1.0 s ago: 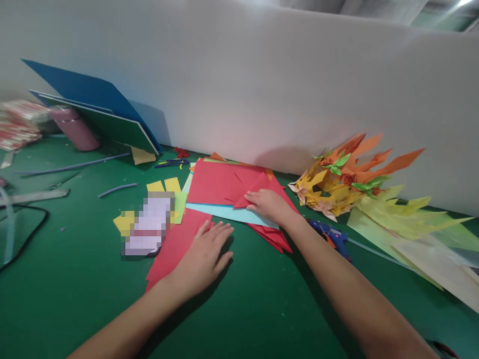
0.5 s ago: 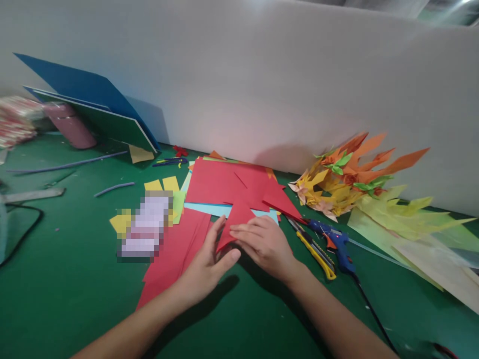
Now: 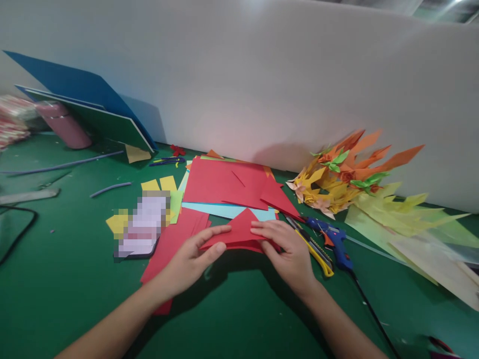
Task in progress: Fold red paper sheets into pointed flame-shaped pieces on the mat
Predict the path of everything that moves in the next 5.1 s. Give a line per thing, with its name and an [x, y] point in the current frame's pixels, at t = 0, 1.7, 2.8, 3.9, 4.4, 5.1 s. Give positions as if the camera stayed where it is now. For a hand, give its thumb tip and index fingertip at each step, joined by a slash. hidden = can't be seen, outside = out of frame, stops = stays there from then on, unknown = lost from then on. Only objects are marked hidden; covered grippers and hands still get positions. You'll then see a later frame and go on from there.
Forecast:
creased red paper square: [239, 234] [230, 254] [237, 260] [240, 260] [240, 270] [241, 274]
right hand: [260, 236]/[249, 232] [244, 269]/[234, 267] [254, 256]/[242, 239] [236, 251]/[231, 248] [242, 243]/[235, 243] [243, 240]/[235, 237]

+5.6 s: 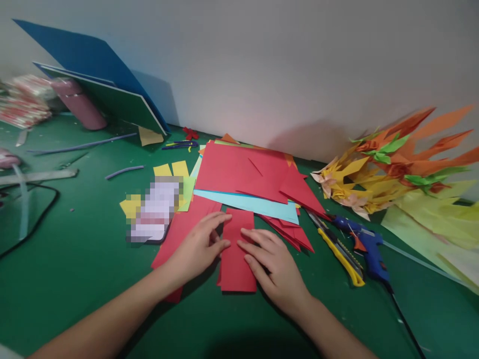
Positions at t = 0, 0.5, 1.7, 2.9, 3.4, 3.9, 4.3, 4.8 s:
left hand: [227, 240]/[234, 220] [227, 249]/[233, 221] [223, 248]/[231, 238] [211, 270]/[235, 237] [211, 270]/[236, 237] [221, 272]/[236, 239] [220, 268]/[235, 239] [220, 267]/[235, 237]
right hand: [248, 254]/[234, 241] [241, 261]/[227, 249] unknown

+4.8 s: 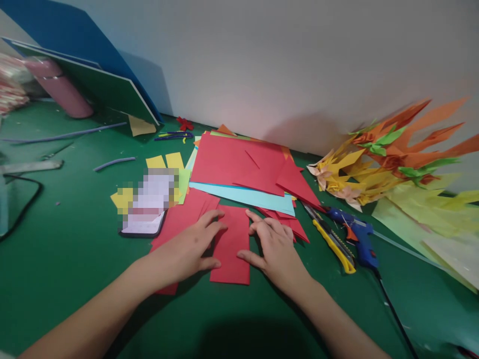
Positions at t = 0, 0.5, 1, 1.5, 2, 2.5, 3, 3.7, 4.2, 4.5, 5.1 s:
creased red paper square: [231, 244] [230, 244] [231, 244] [231, 245] [230, 245] [230, 244] [232, 245] [224, 264] [229, 248] [233, 250] [237, 252]
left hand: [217, 259]/[231, 229] [215, 261]/[228, 230] [217, 259]/[230, 231] [215, 260]/[229, 230] [216, 261]/[229, 232] [214, 261]/[227, 243] [216, 261]/[232, 240] [222, 224]/[229, 222] [231, 228]/[233, 229] [237, 237]/[228, 233] [238, 237]/[237, 228]
right hand: [235, 249]/[247, 237] [237, 278]/[253, 254] [235, 265]/[244, 243] [247, 257]/[251, 268] [246, 235]/[248, 216] [243, 240]/[239, 214] [248, 235]/[254, 212] [242, 254]/[222, 254] [247, 239]/[250, 255] [251, 235]/[257, 252] [251, 236]/[252, 245]

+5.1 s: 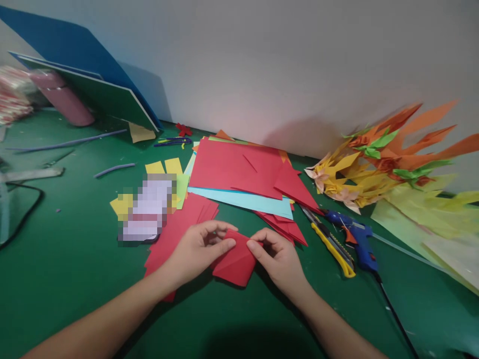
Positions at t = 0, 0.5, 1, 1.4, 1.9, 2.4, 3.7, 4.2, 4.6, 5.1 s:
creased red paper square: [236, 257] [236, 262] [236, 262] [235, 256] [236, 252] [232, 250] [221, 236] [232, 235] [240, 234] [244, 239]
left hand: [236, 242]/[236, 233] [237, 239]/[232, 243] [238, 239]/[233, 245] [235, 234]/[226, 242] [233, 230]/[221, 241] [226, 227]/[222, 234] [225, 218]/[219, 210] [218, 210]/[225, 210] [228, 229]/[229, 211] [231, 242]/[235, 249]
right hand: [249, 241]/[250, 250] [248, 242]/[250, 252] [247, 243]/[250, 253] [253, 236]/[253, 246] [253, 233]/[260, 248] [248, 238]/[252, 246] [240, 250]/[243, 229] [246, 246]/[241, 229] [257, 235]/[247, 239] [259, 228]/[261, 243]

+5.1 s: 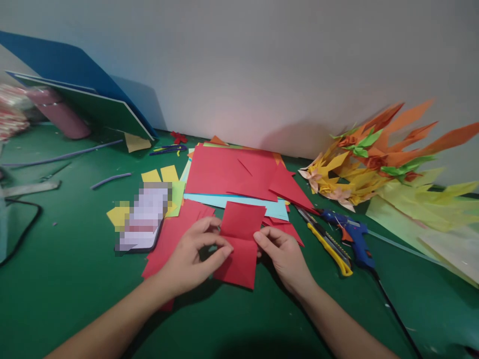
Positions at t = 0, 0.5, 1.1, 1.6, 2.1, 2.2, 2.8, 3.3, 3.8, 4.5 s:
creased red paper square: [240, 243] [245, 250] [242, 249] [230, 252] [232, 252] [233, 251] [239, 246] [229, 255] [229, 255] [231, 259]
left hand: [228, 248]/[232, 254] [234, 252]/[232, 245] [244, 267]/[233, 229] [255, 289]/[243, 233] [257, 293]/[231, 223] [258, 293]/[231, 223] [244, 257]/[228, 216] [209, 242]/[210, 219] [218, 252]/[235, 253] [236, 284]/[238, 241]
right hand: [254, 232]/[258, 246] [261, 239]/[268, 250] [254, 245]/[255, 247] [243, 267]/[241, 257] [230, 267]/[236, 251] [233, 264]/[235, 252] [246, 246]/[239, 229] [254, 240]/[259, 220] [253, 244]/[249, 217] [254, 233]/[248, 219]

